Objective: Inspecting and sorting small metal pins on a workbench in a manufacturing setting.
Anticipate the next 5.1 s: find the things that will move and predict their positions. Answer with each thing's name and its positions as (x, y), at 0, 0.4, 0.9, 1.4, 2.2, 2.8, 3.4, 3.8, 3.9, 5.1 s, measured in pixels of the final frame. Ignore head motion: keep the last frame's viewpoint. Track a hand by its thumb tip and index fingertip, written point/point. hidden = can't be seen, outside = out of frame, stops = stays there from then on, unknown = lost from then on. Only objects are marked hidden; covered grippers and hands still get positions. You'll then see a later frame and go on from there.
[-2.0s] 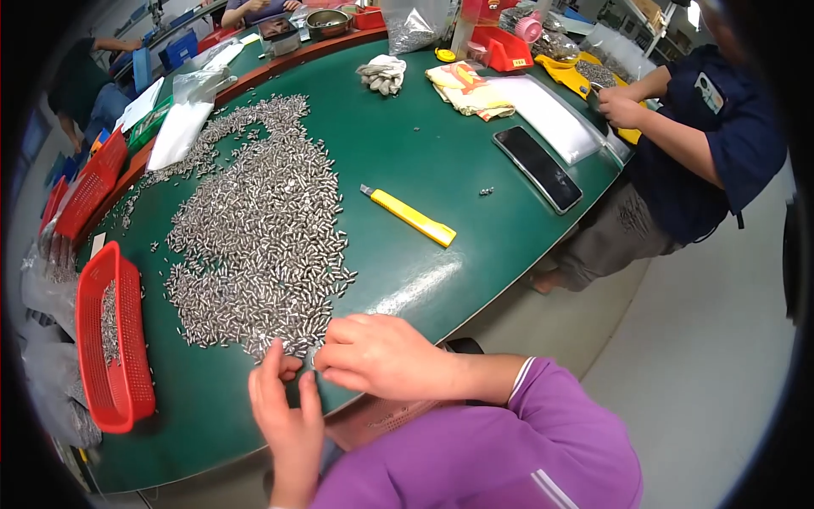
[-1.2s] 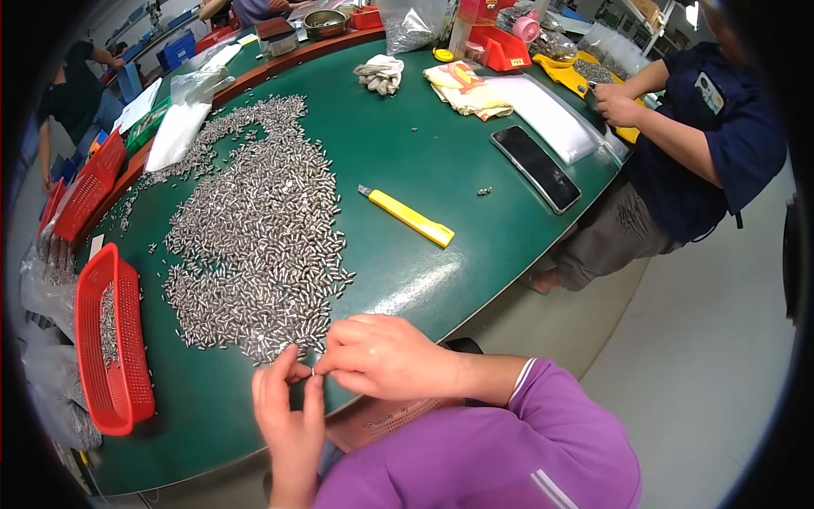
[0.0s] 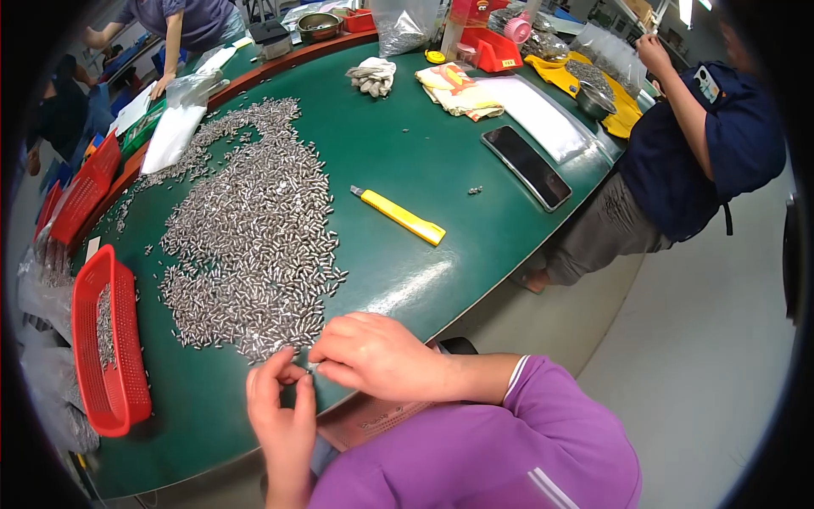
small silver metal pins: hidden hidden hidden hidden (312, 355) (322, 364) (321, 369) (326, 374) (333, 382) hidden
left hand: (305, 379)/(289, 353) (304, 381)/(288, 355) (302, 385)/(287, 359) (317, 377)/(283, 338) (305, 366)/(277, 325) (317, 373)/(279, 332) (320, 375)/(287, 336) (322, 380)/(294, 339) (328, 385)/(305, 343) (320, 376)/(287, 333)
right hand: (325, 369)/(320, 359) (325, 367)/(318, 358) (326, 372)/(320, 360) (333, 363)/(319, 349) (330, 357)/(322, 347) (332, 362)/(330, 354) (335, 371)/(334, 359) (337, 374)/(337, 365) (342, 378)/(341, 369) (333, 364)/(333, 357)

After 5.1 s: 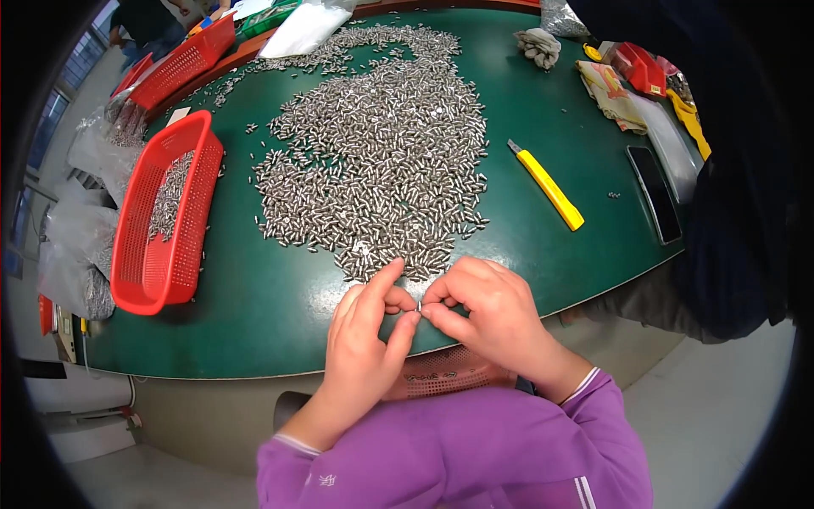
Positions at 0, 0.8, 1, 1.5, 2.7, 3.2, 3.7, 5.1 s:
left hand: (409, 316)/(398, 260) (406, 320)/(396, 260) (407, 322)/(398, 264) (405, 315)/(391, 257) (396, 307)/(397, 279) (382, 308)/(389, 270) (388, 310)/(400, 276) (416, 360)/(429, 315)
right hand: (430, 309)/(436, 301) (427, 318)/(434, 306) (424, 325)/(437, 310) (432, 306)/(430, 283) (420, 310)/(426, 298) (417, 307)/(424, 298) (419, 306)/(428, 295) (448, 361)/(444, 344)

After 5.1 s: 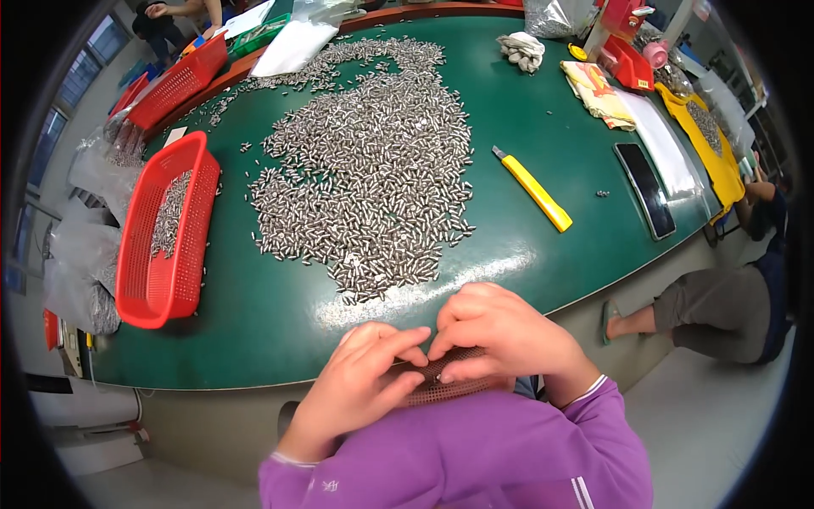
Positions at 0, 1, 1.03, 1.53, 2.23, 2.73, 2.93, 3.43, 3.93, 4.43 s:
small silver metal pins: hidden (414, 315) (416, 314) hidden hidden (396, 355) (389, 360) (401, 358) (412, 356) (437, 339)
left hand: (411, 366)/(421, 322) (403, 317)/(403, 266) (403, 317)/(404, 266) (365, 303)/(365, 269) (379, 341)/(371, 331) (387, 347)/(378, 333) (377, 349)/(367, 333) (375, 337)/(366, 329) (405, 358)/(399, 344) (425, 343)/(429, 333)
right hand: (442, 366)/(437, 349) (428, 308)/(425, 294) (427, 309)/(423, 294) (414, 287)/(417, 275) (413, 372)/(412, 357) (419, 367)/(413, 353) (415, 372)/(421, 355) (409, 352)/(410, 335) (422, 360)/(422, 340) (435, 341)/(438, 325)

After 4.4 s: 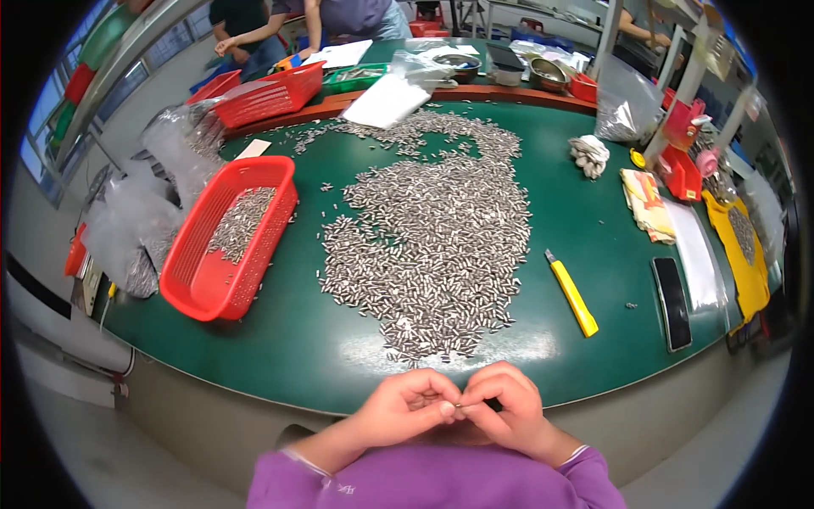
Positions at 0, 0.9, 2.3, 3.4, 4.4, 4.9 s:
small silver metal pins: (458, 406) (459, 408) (455, 385) hidden hidden hidden
left hand: (446, 407)/(452, 400) (451, 410)/(457, 402) (449, 390)/(445, 384) (439, 367)/(440, 356) (435, 375)/(455, 333) (433, 377)/(454, 338)
right hand: (455, 407)/(463, 395) (458, 408)/(465, 401) (457, 388)/(458, 379) (477, 363)/(486, 359) (463, 371)/(468, 367) (464, 376)/(469, 373)

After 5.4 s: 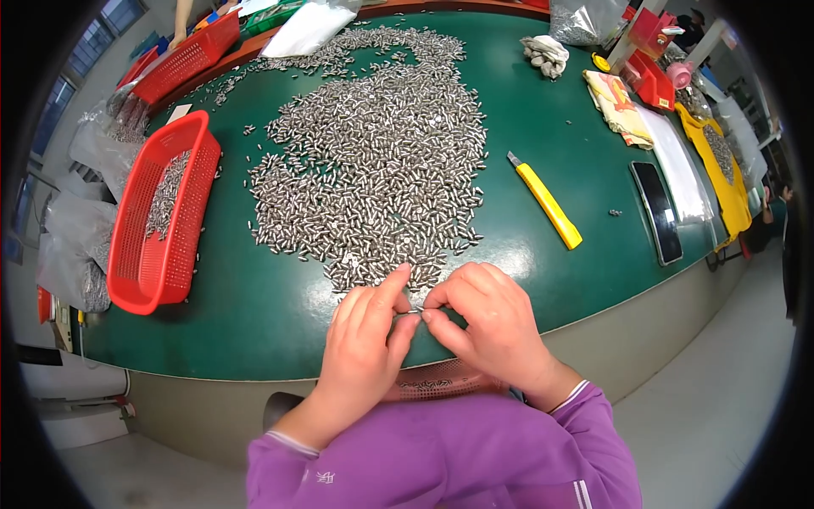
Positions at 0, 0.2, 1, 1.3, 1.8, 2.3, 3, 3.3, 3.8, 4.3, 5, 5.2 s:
small silver metal pins: (417, 309) (416, 310) (405, 315) (405, 315) (403, 318) hidden hidden hidden hidden hidden hidden hidden
small silver metal pins: hidden hidden hidden hidden hidden hidden (399, 321) (401, 323) (401, 325) (402, 328) (401, 332) (408, 343)
left hand: (408, 317)/(407, 264) (408, 321)/(405, 267) (395, 319)/(388, 268) (394, 324)/(384, 271) (387, 327)/(384, 283) (398, 354)/(403, 302) (391, 327)/(384, 271) (392, 329)/(386, 271) (385, 327)/(379, 268) (394, 336)/(377, 271) (390, 339)/(381, 278) (395, 347)/(398, 292)
right hand: (432, 311)/(441, 305) (433, 314)/(440, 309) (419, 317)/(420, 309) (420, 317)/(421, 309) (416, 323)/(419, 312) (436, 350)/(433, 331) (428, 331)/(418, 321) (421, 326)/(415, 319) (418, 327)/(415, 313) (416, 328)/(424, 323) (415, 332)/(421, 325) (421, 343)/(424, 337)

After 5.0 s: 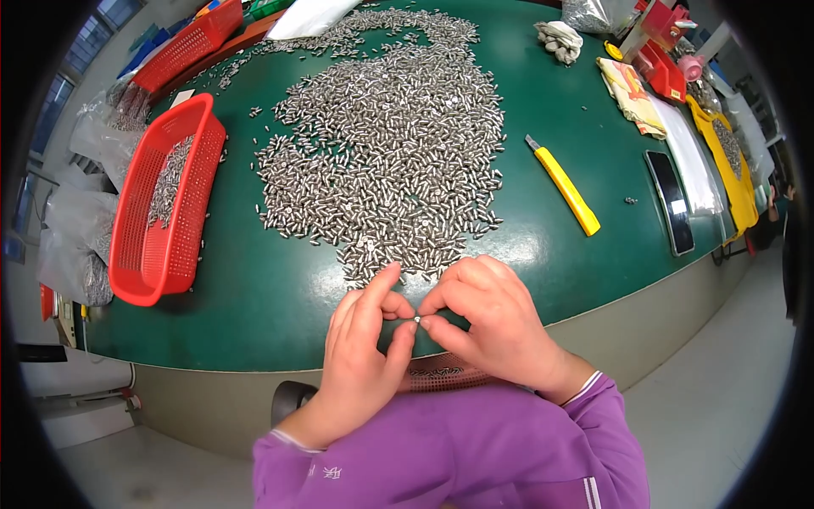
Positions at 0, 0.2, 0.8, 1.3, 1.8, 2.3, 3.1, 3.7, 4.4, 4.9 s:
small silver metal pins: hidden hidden hidden (423, 311) (425, 321) (439, 356) hidden hidden hidden hidden
left hand: (405, 326)/(396, 263) (409, 334)/(415, 277) (397, 293)/(391, 233) (406, 315)/(402, 259) (410, 327)/(406, 269) (421, 364)/(439, 309) (381, 293)/(371, 237) (400, 313)/(393, 259) stops
right hand: (432, 319)/(438, 312) (437, 331)/(441, 324) (437, 291)/(436, 282) (435, 315)/(441, 304) (439, 319)/(448, 312) (457, 353)/(458, 347) (439, 289)/(436, 278) (430, 314)/(433, 303) stops

